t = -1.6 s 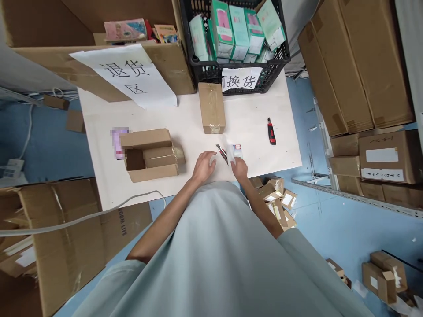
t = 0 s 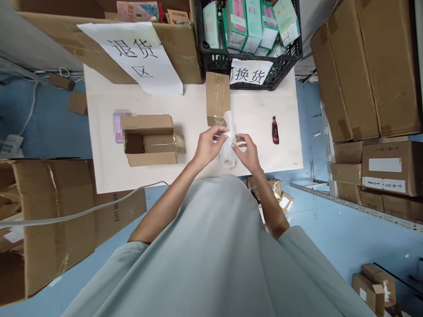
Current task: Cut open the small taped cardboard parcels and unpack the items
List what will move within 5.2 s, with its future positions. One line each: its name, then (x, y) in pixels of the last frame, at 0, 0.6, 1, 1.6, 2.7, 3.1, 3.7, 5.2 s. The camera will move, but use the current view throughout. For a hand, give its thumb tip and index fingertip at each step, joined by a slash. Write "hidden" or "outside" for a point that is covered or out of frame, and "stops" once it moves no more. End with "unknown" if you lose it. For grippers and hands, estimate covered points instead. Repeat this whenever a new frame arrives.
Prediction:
translucent plastic bag: (229, 141) (222, 125) (194, 123) (135, 122) (153, 140) stops
small blue cartoon booklet: (233, 148) (233, 148) (233, 148) (233, 148) (225, 143) (225, 144) (218, 140) (187, 138)
left hand: (226, 135)/(228, 133) (205, 137)/(203, 135) (194, 135)/(189, 132) (133, 132)/(128, 128) (176, 140)/(182, 136) (195, 148)/(199, 145) (203, 143)/(202, 145) (152, 138)/(162, 136)
right hand: (231, 143)/(232, 139) (239, 125)/(239, 122) (196, 138)/(194, 135) (142, 136)/(155, 119) (216, 146)/(220, 142) (223, 153)/(226, 148) (221, 139)/(223, 141) (173, 132)/(178, 132)

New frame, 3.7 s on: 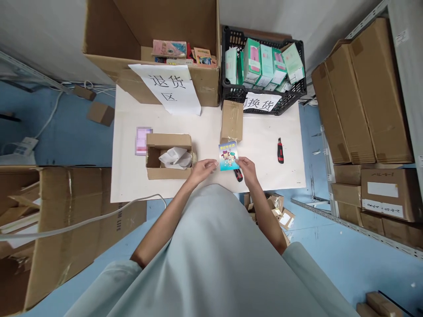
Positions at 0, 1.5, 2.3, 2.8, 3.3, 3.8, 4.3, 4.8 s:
small blue cartoon booklet: (229, 157) (195, 157) (191, 156) (199, 158) (196, 159) (196, 164) (206, 164) (225, 160)
left hand: (220, 162)/(217, 163) (184, 160)/(188, 156) (195, 162)/(195, 155) (190, 160)/(187, 149) (187, 164)/(186, 152) (183, 166)/(182, 157) (194, 165)/(196, 163) (216, 160)/(211, 165)
right hand: (236, 159)/(236, 160) (202, 157)/(203, 154) (188, 163)/(193, 158) (205, 158)/(208, 158) (204, 159)/(208, 155) (208, 164)/(210, 166) (221, 161)/(219, 161) (234, 158)/(235, 161)

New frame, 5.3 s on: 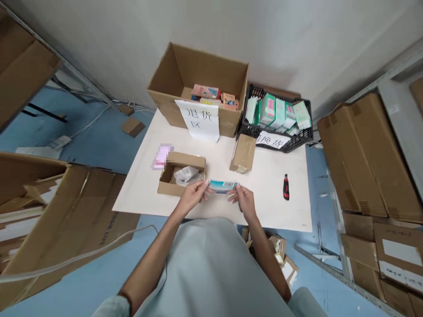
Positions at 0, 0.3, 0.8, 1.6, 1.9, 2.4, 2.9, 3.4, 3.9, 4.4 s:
open small cardboard box: (182, 174) (182, 174) (182, 174) (181, 174) (196, 169) (270, 233) outside hidden hidden hidden
translucent plastic bag: (187, 175) (187, 175) (187, 175) (183, 174) (198, 171) (275, 241) outside hidden hidden hidden
small blue cartoon booklet: (222, 187) (195, 187) (171, 44) hidden hidden hidden hidden hidden hidden hidden
left hand: (212, 179)/(209, 189) (192, 186)/(194, 179) (136, 72)/(137, 56) unknown
right hand: (236, 182)/(230, 192) (202, 196)/(209, 188) (192, 110)/(205, 104) (188, 176)/(193, 176) (211, 185)/(215, 177) (294, 277)/(288, 260) outside (295, 286)/(287, 276) (260, 225)/(256, 222) (240, 199)/(239, 199)

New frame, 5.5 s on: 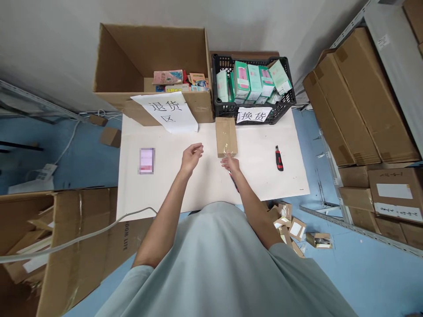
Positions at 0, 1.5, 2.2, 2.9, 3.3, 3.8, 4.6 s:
taped cardboard parcel with white label: (226, 137) (207, 184) (206, 175) (209, 187) (208, 188) (206, 180) (207, 175)
left hand: (203, 148)/(203, 144) (195, 196)/(186, 185) (194, 186)/(188, 177) (194, 190)/(190, 186) (198, 205)/(193, 192) (190, 195)/(189, 191) (194, 192)/(187, 179)
right hand: (226, 151)/(223, 160) (214, 196)/(224, 175) (212, 180)/(222, 169) (214, 182)/(223, 182) (219, 193)/(225, 184) (217, 190)/(223, 189) (215, 187)/(222, 174)

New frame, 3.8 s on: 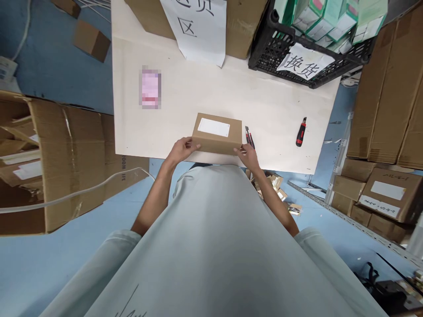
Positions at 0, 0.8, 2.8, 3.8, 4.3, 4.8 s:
taped cardboard parcel with white label: (217, 134) (219, 129) (233, 135) (206, 131) (211, 132) (221, 135)
left hand: (202, 145)/(198, 141) (205, 143)/(198, 126) (226, 149)/(224, 136) (185, 135)/(181, 134) (190, 137)/(187, 137) (201, 136)/(199, 140)
right hand: (232, 147)/(235, 149) (230, 144)/(237, 132) unknown

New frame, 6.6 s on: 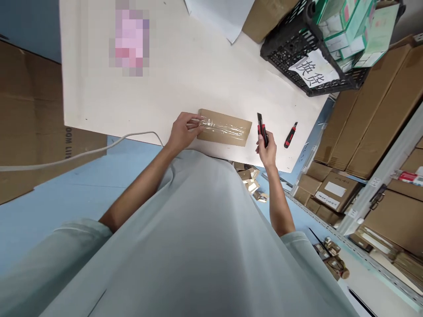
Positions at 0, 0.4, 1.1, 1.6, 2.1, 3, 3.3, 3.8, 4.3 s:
taped cardboard parcel with white label: (224, 128) (222, 125) (220, 126) (221, 126) (222, 126) (221, 126) (222, 127) (215, 126) (230, 126)
red and black utility knife: (262, 130) (192, 127) (195, 133) (194, 130) (206, 130) (280, 141) (281, 137) (280, 139) (301, 146)
left hand: (203, 128)/(201, 120) (203, 129)/(204, 120) (201, 131)/(204, 121) (203, 130)/(204, 120) (204, 129)/(203, 120) (203, 125)/(199, 116) (217, 129)/(208, 115) (207, 124)/(195, 107) (210, 131)/(211, 121)
right hand: (259, 135)/(258, 131) (220, 137)/(218, 129) (230, 147)/(216, 134) (229, 147)/(217, 134) (236, 147)/(224, 133) (260, 140)/(256, 138) (251, 130)/(244, 132) (243, 128)/(237, 131) (247, 139)/(250, 127)

